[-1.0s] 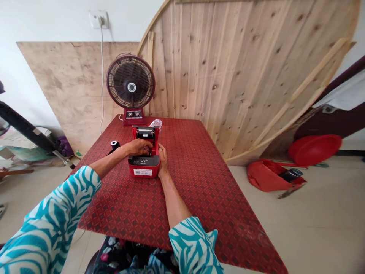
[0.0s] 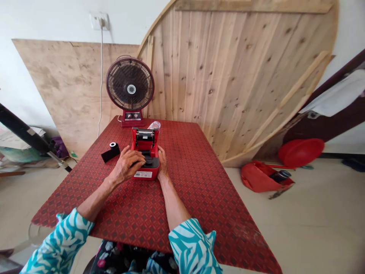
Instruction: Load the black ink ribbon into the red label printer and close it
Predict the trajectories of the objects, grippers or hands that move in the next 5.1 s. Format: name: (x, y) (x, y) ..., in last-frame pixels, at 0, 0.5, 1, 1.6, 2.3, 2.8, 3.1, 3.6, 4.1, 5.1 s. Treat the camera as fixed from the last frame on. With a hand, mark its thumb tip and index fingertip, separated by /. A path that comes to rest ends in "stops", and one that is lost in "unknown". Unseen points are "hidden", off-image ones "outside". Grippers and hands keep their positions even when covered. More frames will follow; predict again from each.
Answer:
black ink ribbon roll: (145, 155) (142, 149) hidden hidden hidden hidden (144, 154) (144, 154) (140, 151) (128, 143)
left hand: (143, 162)/(145, 164) (142, 168)/(145, 168) (141, 169)/(144, 168) (134, 152)/(132, 146) (131, 159)/(133, 148) (132, 159)/(133, 148) (132, 160)/(134, 148) (139, 152)/(141, 148) (145, 157)/(147, 157) (128, 143)/(131, 137)

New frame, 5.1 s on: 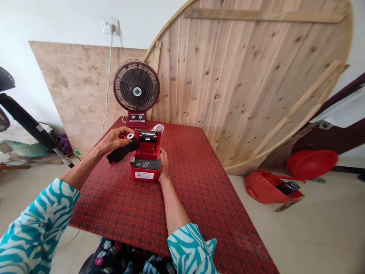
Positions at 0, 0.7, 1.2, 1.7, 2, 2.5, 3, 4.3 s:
black ink ribbon roll: (117, 149) (117, 149) (117, 149) (116, 149) (118, 147) (147, 153) hidden hidden
left hand: (132, 143)/(135, 137) (129, 146)/(131, 141) (116, 147)/(121, 139) (116, 152)/(119, 141) (120, 148)/(120, 141) (147, 156)/(151, 150) (146, 157)/(149, 158) (135, 151)/(135, 151)

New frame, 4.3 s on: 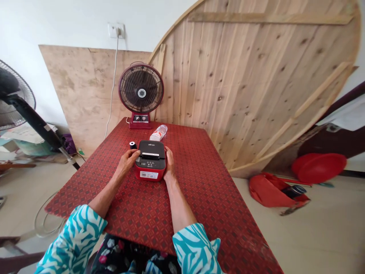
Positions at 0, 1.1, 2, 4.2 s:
left hand: (140, 151)/(139, 151) (142, 152)/(142, 149) (141, 157)/(142, 154) (141, 158)/(142, 153)

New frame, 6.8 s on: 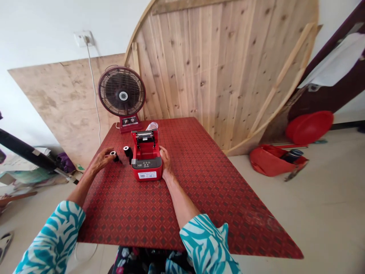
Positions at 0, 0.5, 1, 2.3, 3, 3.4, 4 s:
black ink ribbon roll: (128, 153) (128, 153) (132, 147) (149, 156) (148, 157) (148, 158) hidden
left hand: (117, 154)/(115, 150) (125, 151)/(126, 150) (133, 146)/(133, 141) (144, 159)/(147, 158) (146, 170)/(149, 169) (145, 174)/(150, 170) (144, 177)/(148, 170)

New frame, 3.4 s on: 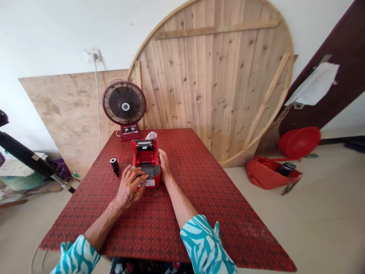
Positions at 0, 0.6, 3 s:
black ink ribbon roll: (146, 164) hidden (144, 156)
left hand: (143, 180)/(148, 176) (143, 183)/(146, 176) (134, 169)/(135, 159)

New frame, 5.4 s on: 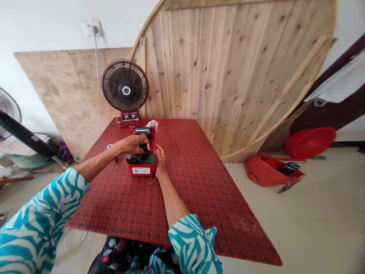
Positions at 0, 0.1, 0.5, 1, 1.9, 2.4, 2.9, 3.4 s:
black ink ribbon roll: (143, 148) (140, 142) (116, 141) (123, 156) (120, 135) (122, 140) (124, 144) (126, 142)
left hand: (142, 152)/(146, 145) (139, 148)/(144, 140) (120, 141)/(124, 136) (120, 150)/(133, 145) (121, 136)/(124, 131) unknown

